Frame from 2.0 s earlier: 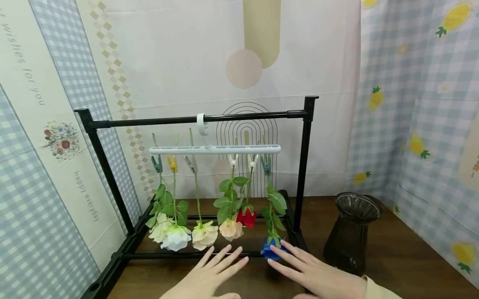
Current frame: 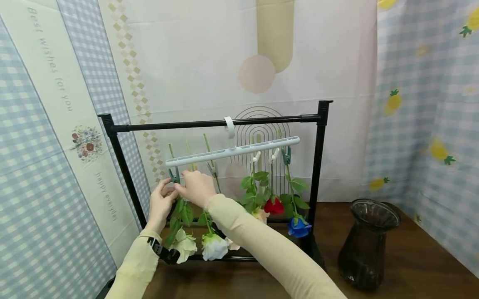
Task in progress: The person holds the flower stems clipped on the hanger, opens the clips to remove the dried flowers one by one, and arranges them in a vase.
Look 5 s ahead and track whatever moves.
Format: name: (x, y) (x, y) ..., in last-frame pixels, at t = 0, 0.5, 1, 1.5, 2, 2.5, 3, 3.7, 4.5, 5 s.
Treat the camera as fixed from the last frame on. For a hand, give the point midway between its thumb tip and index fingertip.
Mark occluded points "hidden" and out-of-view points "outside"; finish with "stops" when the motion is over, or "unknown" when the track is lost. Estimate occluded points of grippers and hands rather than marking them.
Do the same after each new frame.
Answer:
cream rose with leafy stem: (181, 218) (180, 223) (179, 223) (164, 215) (153, 211) (163, 217) (184, 218) (217, 214) (257, 190) (320, 142)
left hand: (176, 183) (181, 186) (181, 190) (165, 185) (171, 191) (202, 202) (225, 214) (259, 220) (284, 222) (325, 237)
right hand: (179, 182) (179, 182) (183, 180) (178, 181) (188, 191) (209, 213) (231, 214) (263, 225) (292, 213) (332, 179)

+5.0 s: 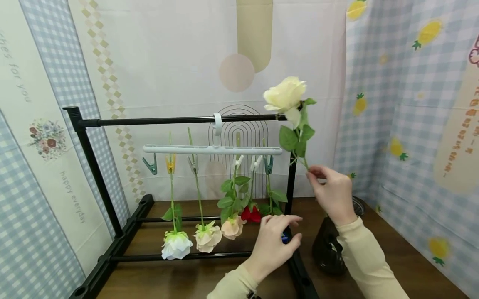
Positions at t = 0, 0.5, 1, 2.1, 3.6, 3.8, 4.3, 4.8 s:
cream rose with leafy stem: (299, 137) (332, 127) (342, 137) (351, 158) (330, 195) stops
left hand: (303, 226) (318, 223) (331, 223) (338, 222) (338, 222) (337, 222) (334, 220) (301, 222)
right hand: (309, 172) (332, 160) (337, 166) (343, 188) (342, 201) (345, 200) (332, 200) (299, 196)

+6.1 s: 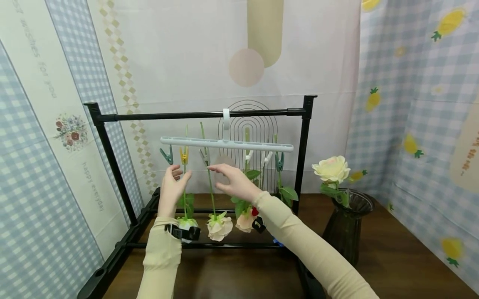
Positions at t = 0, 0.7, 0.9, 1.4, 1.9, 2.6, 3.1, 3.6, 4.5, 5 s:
pale blue-white rose with leafy stem: (186, 205) (186, 203) (186, 202) (187, 203) (191, 205) (184, 213) (156, 211) (141, 210) (168, 206) (179, 207)
pale blue hanger with colored clips: (227, 145) (227, 145) (227, 145) (226, 144) (229, 144) (232, 142) (235, 141) (234, 140) (234, 139) (216, 144)
left hand: (186, 168) (188, 169) (187, 169) (191, 170) (194, 173) (193, 177) (183, 181) (173, 188) (204, 196) (218, 200)
right hand: (212, 176) (191, 162) (191, 160) (186, 157) (189, 162) (195, 162) (199, 161) (199, 161) (197, 165) (195, 172)

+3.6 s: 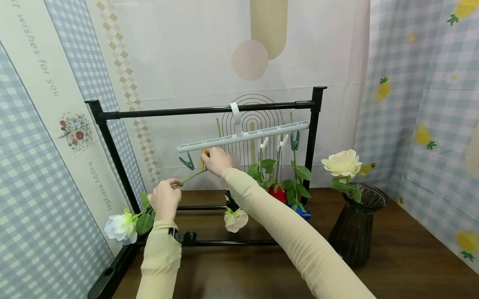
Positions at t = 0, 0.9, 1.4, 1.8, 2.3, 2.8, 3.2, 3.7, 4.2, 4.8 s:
pale blue-white rose with leafy stem: (150, 209) (176, 205) (188, 206) (194, 204) (201, 205) (210, 206) (222, 201) (241, 185) (250, 179) (272, 166)
pale blue hanger with colored clips: (242, 136) (243, 136) (228, 141) stops
left hand: (180, 185) (212, 193) (226, 197) unknown
right hand: (206, 158) (204, 162) (202, 169) (229, 191) (238, 198) (245, 203) (258, 201) (281, 186) (293, 180) (314, 178)

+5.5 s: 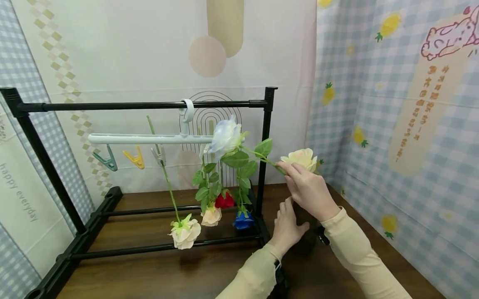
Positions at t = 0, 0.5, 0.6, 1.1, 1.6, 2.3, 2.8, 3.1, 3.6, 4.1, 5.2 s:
pale blue-white rose with leafy stem: (251, 153) (266, 153) (270, 153) (299, 152) (320, 157) (326, 154) (336, 168) (339, 164) (342, 165) (328, 167) (301, 151)
right hand: (283, 171) (291, 171) (293, 172) (312, 172) (321, 174) (319, 178) (318, 186) (322, 184) (322, 178) (317, 181) (307, 214)

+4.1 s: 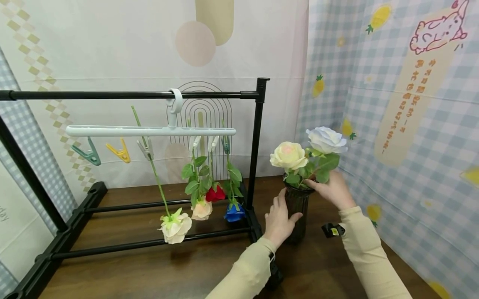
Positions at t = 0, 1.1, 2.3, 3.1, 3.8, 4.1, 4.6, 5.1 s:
pale blue-white rose with leafy stem: (320, 160) (293, 144) stops
pale peach rose with bare stem: (164, 199) (164, 199) (164, 199) (168, 203) (171, 203) (174, 202) (166, 204) (137, 197)
pale blue hanger with colored clips: (154, 131) (154, 131) (154, 131) (154, 131) (161, 132) (164, 132) (168, 132) (170, 133)
left hand: (295, 199) (294, 200) (183, 170) (159, 168) (168, 176) (171, 178) (168, 181) (145, 189)
right hand: (308, 175) (299, 208) (210, 173) (153, 154) (153, 153) (157, 155) (164, 155) (166, 155)

